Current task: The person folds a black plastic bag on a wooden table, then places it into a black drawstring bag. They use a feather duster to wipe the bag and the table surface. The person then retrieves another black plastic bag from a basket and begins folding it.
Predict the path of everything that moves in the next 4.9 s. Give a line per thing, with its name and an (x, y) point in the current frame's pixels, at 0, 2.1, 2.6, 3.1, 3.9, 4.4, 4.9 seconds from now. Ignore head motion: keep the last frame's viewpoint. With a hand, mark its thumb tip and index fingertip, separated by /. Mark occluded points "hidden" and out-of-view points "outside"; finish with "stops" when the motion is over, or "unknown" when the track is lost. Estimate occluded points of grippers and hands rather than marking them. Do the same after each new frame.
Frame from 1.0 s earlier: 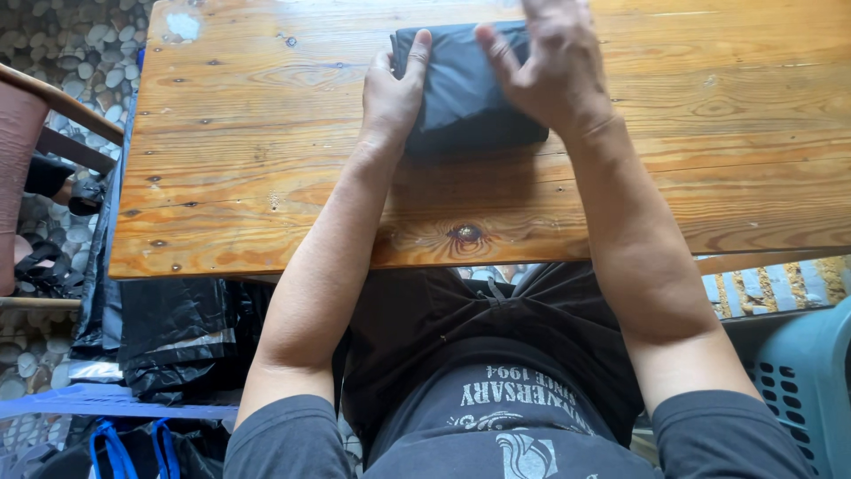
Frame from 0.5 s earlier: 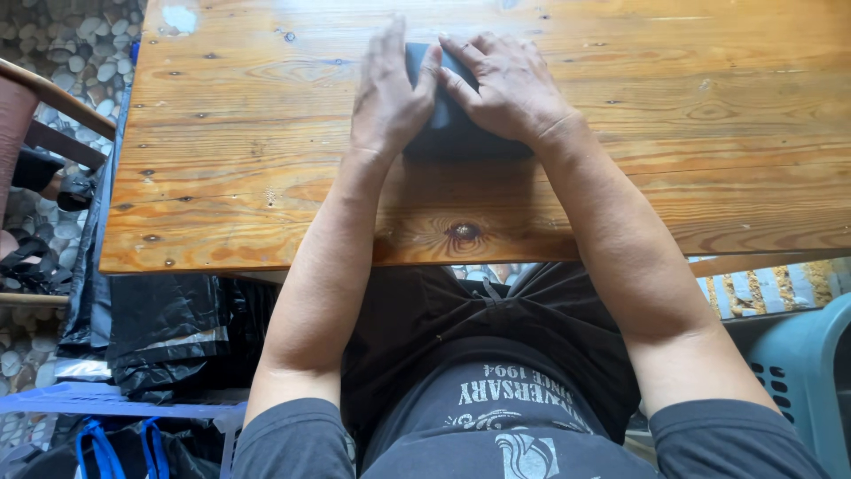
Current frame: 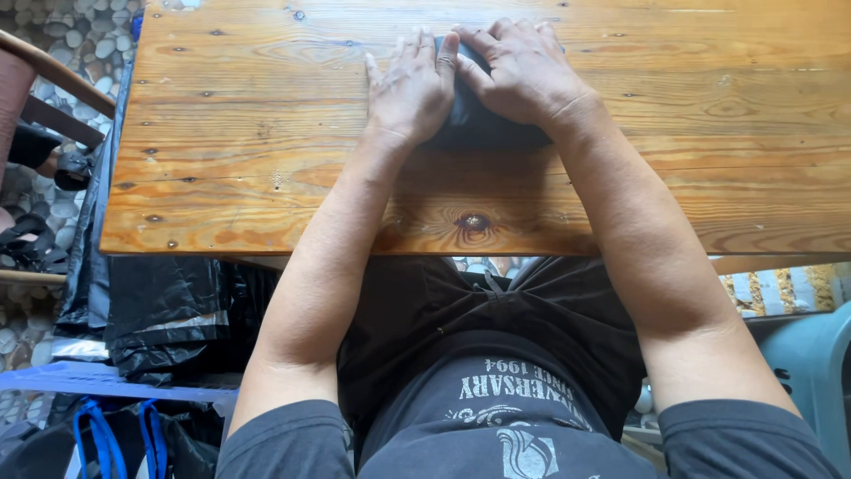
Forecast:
folded black plastic bag: (468, 104) hidden hidden (472, 85) (550, 89) (550, 94) (579, 89)
black VISION pouch with blue zipper: (66, 447) outside outside outside (320, 126) (328, 112) (334, 85)
left hand: (459, 42)/(427, 31) outside outside (22, 207)/(32, 237) (444, 87)/(405, 65) (437, 73)/(427, 58) outside

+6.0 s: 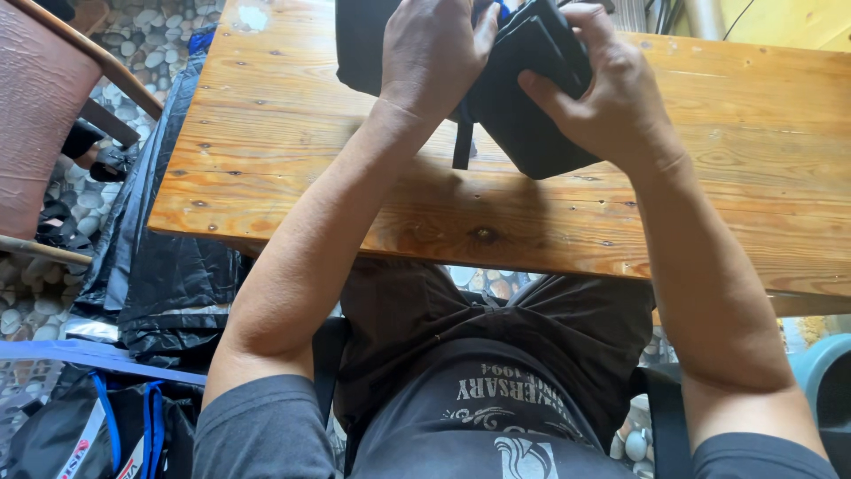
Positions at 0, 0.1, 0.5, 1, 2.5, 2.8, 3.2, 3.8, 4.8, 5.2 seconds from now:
folded black plastic bag: (535, 101) (530, 96) (520, 95) (519, 113) (534, 119) (517, 126) (528, 131) (528, 125) (544, 127) (553, 136)
black VISION pouch with blue zipper: (372, 47) (368, 41) (363, 13) (370, 33) (488, 21) (511, 30) (533, 38) (500, 31) (412, 58) (399, 62)
left hand: (496, 7)/(476, 2) (497, 6)/(478, 8) (498, 10)/(502, 1) (478, 21)/(477, 33) (487, 66)/(413, 32) (497, 84)/(466, 32) (514, 103)/(478, 46) (495, 81)/(470, 54) (497, 127)/(502, 35) (513, 146)/(505, 86)
right hand: (529, 80)/(549, 27) (523, 84)/(545, 30) (509, 87)/(518, 33) (498, 95)/(507, 47) (542, 64)/(578, 22) (550, 85)/(584, 45) (561, 96)/(591, 58) (543, 117)/(574, 77) (562, 146)/(562, 98) (562, 154)/(556, 101)

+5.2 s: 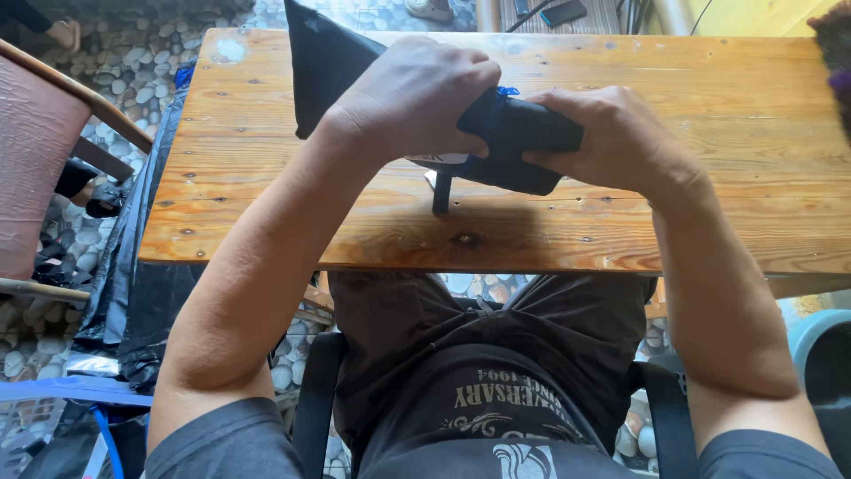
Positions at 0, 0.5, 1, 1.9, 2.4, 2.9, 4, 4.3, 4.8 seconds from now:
folded black plastic bag: (521, 141) (527, 123) (512, 137) (527, 120) (536, 136) (552, 128) hidden hidden hidden
black VISION pouch with blue zipper: (366, 82) (488, 38) (469, 50) (441, 51) (409, 126) (431, 117) (471, 149) (502, 129) (509, 138)
left hand: (483, 153)/(470, 97) (445, 58)/(372, 1) (473, 92)/(456, 61) (457, 108)/(451, 87) (476, 161)/(474, 79) (510, 156)/(508, 84) (537, 46)/(509, 51) (504, 9)/(490, 33) (486, 98)/(474, 49)
right hand: (532, 157)/(521, 107) (546, 113)/(561, 74) (526, 125)/(535, 80) (530, 125)/(542, 87) (532, 159)/(536, 122) (526, 153)/(545, 111) (530, 129)/(522, 105) (522, 115)/(551, 82) (547, 89)/(567, 76)

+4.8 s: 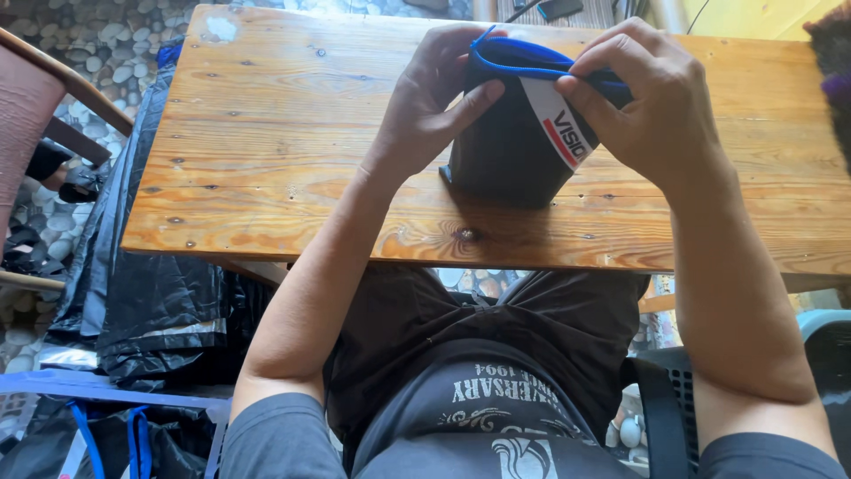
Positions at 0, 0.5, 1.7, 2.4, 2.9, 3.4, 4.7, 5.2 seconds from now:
black VISION pouch with blue zipper: (519, 130) (508, 129) (514, 131) (514, 129) (489, 121) (522, 120) stops
left hand: (499, 88)/(488, 35) (490, 70)/(484, 48) (463, 73)/(462, 42) (460, 68)/(453, 60) (433, 55)/(424, 53) (534, 32)/(524, 52) (475, 56)/(469, 90) (457, 63)/(467, 87)
right hand: (559, 81)/(580, 69) (533, 55)/(535, 24) (460, 20)/(460, 22) (471, 47)/(459, 26) (584, 42)/(564, 27) (535, 120)/(572, 59) (581, 84)/(579, 84) (764, 124)/(799, 133)

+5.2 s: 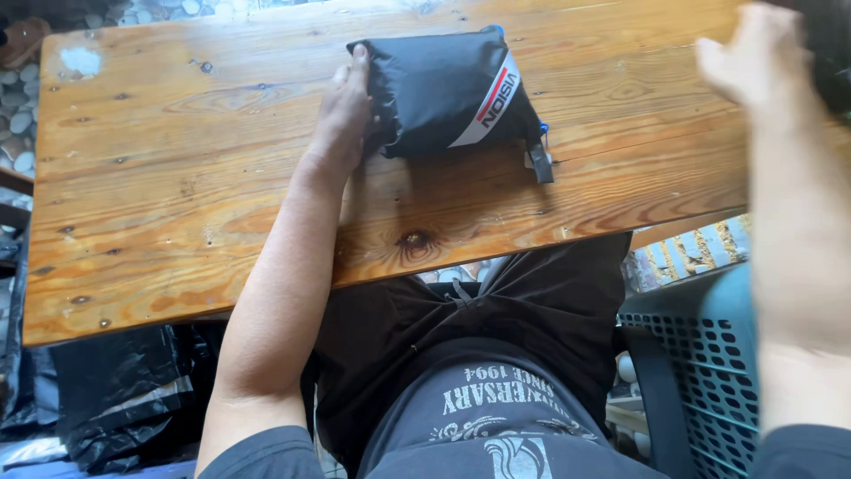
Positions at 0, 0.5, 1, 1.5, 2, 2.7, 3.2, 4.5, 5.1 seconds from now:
black VISION pouch with blue zipper: (443, 93) (444, 87) (441, 91) (433, 92) (444, 92) (504, 109) (480, 121) (498, 104) (405, 92)
dark feather duster with purple band: (824, 47) (790, 7) (560, 55) (504, 107) (582, 59) (622, 54) (524, 119) (775, 9) (775, 9)
left hand: (360, 48)/(380, 71) (357, 31)/(387, 59) (312, 38)/(380, 64) (309, 37)/(371, 34) (347, 31)/(391, 72) (417, 145)/(456, 95) (413, 165)/(444, 137) (437, 163)/(452, 101) (324, 57)/(342, 58)
right hand: (701, 45)/(737, 48) (814, 90)/(827, 66) (672, 135)/(674, 133) (648, 175)/(648, 168) (661, 148)/(675, 158) (713, 129)/(708, 148) (689, 171)/(685, 173) (731, 76)/(786, 29) (467, 65)/(467, 75)

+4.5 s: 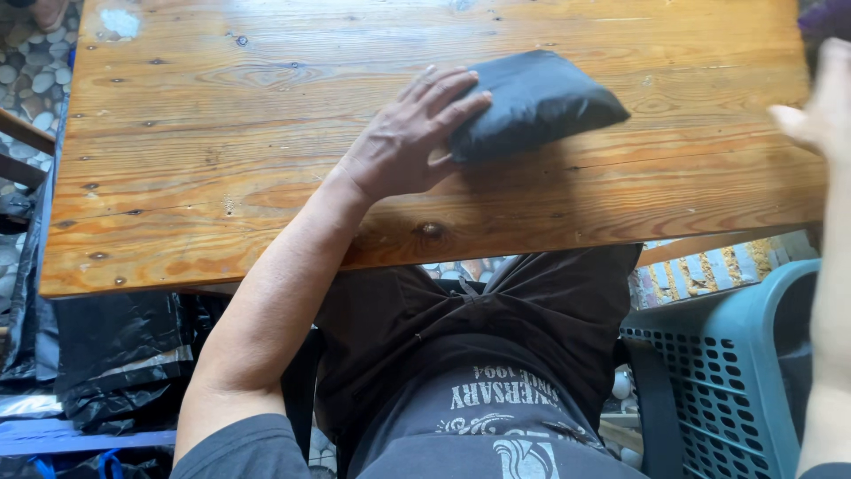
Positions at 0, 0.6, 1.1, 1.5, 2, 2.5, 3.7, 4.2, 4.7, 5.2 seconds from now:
black VISION pouch with blue zipper: (532, 104) (440, 85) (466, 67) (469, 53) (473, 52) (472, 48) (369, 44) (365, 51) (385, 68) (412, 84)
dark feather duster with purple band: (824, 27) (824, 27) (824, 27) (824, 27) (824, 27) (824, 27) (809, 51) (314, 193) (527, 122) (802, 30)
left hand: (464, 157)/(487, 96) (368, 41)/(381, 46) (418, 70)/(393, 58) (435, 94)/(421, 71) (425, 77)/(423, 59) (417, 86)/(403, 38) outside (264, 4)/outside (316, 17)/(321, 21) (364, 40)/(355, 38)
right hand: (760, 101)/(819, 59) (505, 63)/(502, 74) (524, 49)/(525, 48) (527, 49)/(518, 48) (526, 49)/(520, 35) (509, 91)/(551, 27) (777, 133)/(797, 142) (496, 228)/(449, 194) unknown

